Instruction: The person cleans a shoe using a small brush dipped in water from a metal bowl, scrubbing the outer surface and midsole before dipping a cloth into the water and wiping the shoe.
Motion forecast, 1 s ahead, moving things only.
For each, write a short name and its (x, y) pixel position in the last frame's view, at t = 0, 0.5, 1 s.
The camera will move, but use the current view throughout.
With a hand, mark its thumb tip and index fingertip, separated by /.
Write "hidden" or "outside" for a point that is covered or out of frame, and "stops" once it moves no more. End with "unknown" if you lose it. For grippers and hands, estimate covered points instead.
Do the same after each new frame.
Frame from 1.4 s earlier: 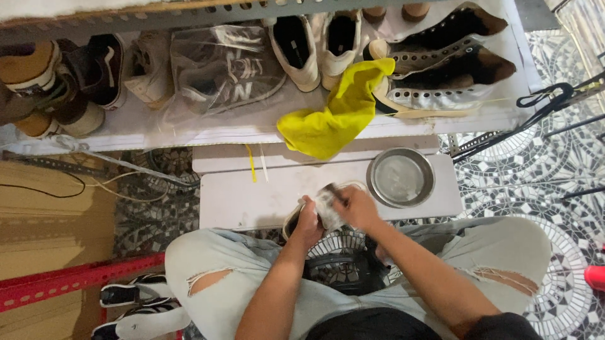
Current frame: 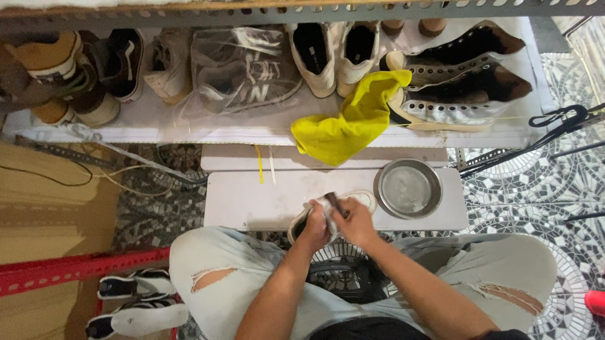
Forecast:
small dark scrub brush: (336, 203) (338, 194) (346, 191)
left hand: (317, 197)/(343, 202) (319, 186)/(345, 205) (331, 228)/(327, 213)
right hand: (337, 206)/(340, 211) (338, 199)/(343, 204) (346, 196)/(347, 185)

